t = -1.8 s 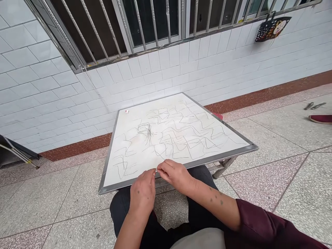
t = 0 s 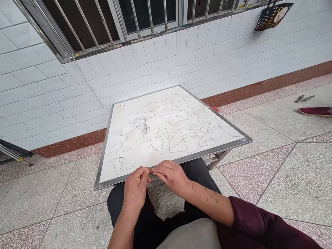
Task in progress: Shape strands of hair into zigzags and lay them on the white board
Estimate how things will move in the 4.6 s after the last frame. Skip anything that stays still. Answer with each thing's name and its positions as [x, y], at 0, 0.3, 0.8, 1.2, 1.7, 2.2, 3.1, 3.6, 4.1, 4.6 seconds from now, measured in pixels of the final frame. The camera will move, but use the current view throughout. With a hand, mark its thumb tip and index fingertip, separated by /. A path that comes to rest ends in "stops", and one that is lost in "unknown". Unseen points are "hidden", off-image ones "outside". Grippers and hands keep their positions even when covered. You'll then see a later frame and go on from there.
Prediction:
thin dark hair strand: [151, 172] [150, 173] [150, 173] [147, 172] [144, 169] [135, 160] [141, 159] [144, 162] [143, 163] [140, 160]
left hand: [149, 170]/[152, 175] [148, 170]/[150, 181] [145, 168]/[149, 172] [141, 169]/[145, 172] [136, 165]/[136, 161] [125, 157]/[127, 151] [127, 156]/[130, 152] [141, 163]/[142, 158] [141, 164]/[141, 157] [136, 185]/[139, 176]
right hand: [155, 172]/[151, 173] [154, 175]/[150, 176] [155, 173]/[154, 173] [154, 175]/[151, 174] [154, 169]/[152, 170] [142, 163]/[143, 162] [152, 157]/[151, 158] [147, 165]/[144, 163] [147, 167]/[144, 166] [163, 155]/[161, 153]

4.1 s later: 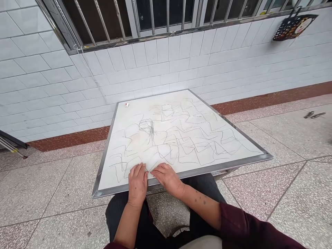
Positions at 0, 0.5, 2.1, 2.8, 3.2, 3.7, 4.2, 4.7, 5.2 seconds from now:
thin dark hair strand: [148, 171] [144, 165] stops
thin dark hair strand: hidden hidden hidden hidden hidden hidden hidden [147, 129] [147, 136]
left hand: [146, 172]/[147, 164] [140, 197]/[145, 186] unknown
right hand: [153, 176]/[149, 175] [172, 164]/[169, 161] [148, 130]/[147, 132] [146, 132]/[147, 130] [145, 132]/[146, 130] [147, 131]/[147, 129] [145, 134]/[146, 132] [145, 130]/[146, 129] [146, 132]/[147, 133]

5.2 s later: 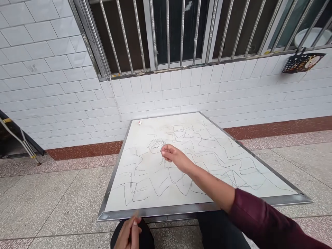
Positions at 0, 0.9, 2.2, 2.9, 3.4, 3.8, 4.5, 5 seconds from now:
thin dark hair strand: [162, 156] outside [212, 248] [185, 231] [181, 238] [181, 237] [178, 237] [178, 238]
left hand: [135, 215]/[135, 207] [160, 214]/[160, 198] [175, 226]/[170, 205] [183, 228]/[173, 211] [177, 225]/[165, 209] [180, 227]/[167, 207] [178, 228]/[161, 205] [177, 227]/[162, 205]
right hand: [162, 153]/[162, 153] [194, 231]/[187, 219] [189, 216]/[189, 217] [187, 236]/[187, 229] [183, 243]/[184, 237] [183, 243]/[185, 238] [181, 242]/[182, 240] [183, 239]/[183, 243]

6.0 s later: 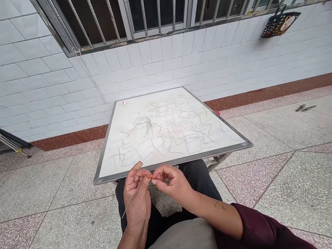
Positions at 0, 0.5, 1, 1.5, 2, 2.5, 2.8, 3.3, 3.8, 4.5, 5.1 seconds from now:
thin dark hair strand: [145, 180] [147, 178] [146, 178] [148, 178] [149, 178] [150, 180] [150, 179] [152, 180] [153, 181] [153, 177] [158, 176]
left hand: [148, 174]/[139, 163] [149, 174]/[140, 163] [146, 171]/[138, 162] [147, 171]/[142, 165] [145, 168]/[142, 165] [146, 169]/[144, 168] [146, 171]/[144, 166] [147, 171]/[146, 166] [154, 172]/[152, 167] [152, 171]/[151, 165] [152, 171]/[150, 165]
right hand: [153, 182]/[153, 180] [154, 179]/[154, 180] [151, 182]/[150, 180] [152, 180]/[151, 179] [153, 181]/[151, 180] [152, 184]/[151, 181] [154, 181]/[152, 181] [155, 182]/[153, 185] [158, 185]/[157, 191] [158, 182]/[157, 187] [161, 168]/[159, 169]

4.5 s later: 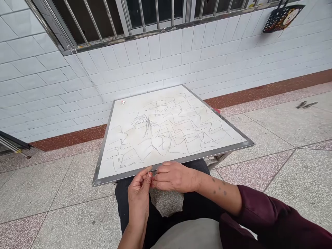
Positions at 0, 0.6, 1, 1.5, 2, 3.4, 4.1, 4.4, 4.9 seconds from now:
thin dark hair strand: [151, 180] [157, 178] [160, 177] [158, 176] [156, 177] [157, 171] [156, 171] [157, 171] [163, 178]
left hand: [151, 173]/[150, 167] [150, 173]/[149, 167] [157, 177]/[153, 166] [158, 177]/[153, 165] [162, 180]/[162, 174] [149, 180]/[151, 169] [147, 179]/[153, 173] [149, 179]/[150, 174] [165, 181]/[165, 178]
right hand: [157, 185]/[156, 190] [160, 170]/[158, 171] [161, 170]/[160, 173] [162, 167]/[161, 164] [157, 176]/[154, 171] [166, 168]/[164, 171] [167, 166]/[165, 171] [166, 166]/[165, 169] [164, 164]/[162, 162]

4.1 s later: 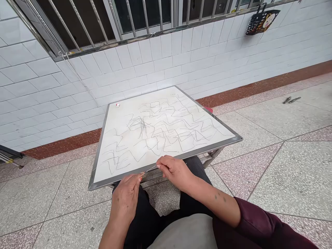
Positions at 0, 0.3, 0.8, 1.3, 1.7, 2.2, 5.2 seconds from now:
thin dark hair strand: [150, 170] [151, 171] [157, 177] [149, 176] [150, 176] [142, 170] [148, 149]
left hand: [141, 179]/[147, 173] [143, 178]/[145, 174] [158, 179]/[159, 177] [143, 175]/[144, 171] [146, 177]/[147, 172] [137, 169]/[140, 166] unknown
right hand: [160, 165]/[158, 170] [159, 165]/[158, 168] [157, 163]/[155, 161] [154, 184]/[150, 173] [155, 177]/[151, 179] [147, 173]/[141, 177] [138, 130]/[137, 133]

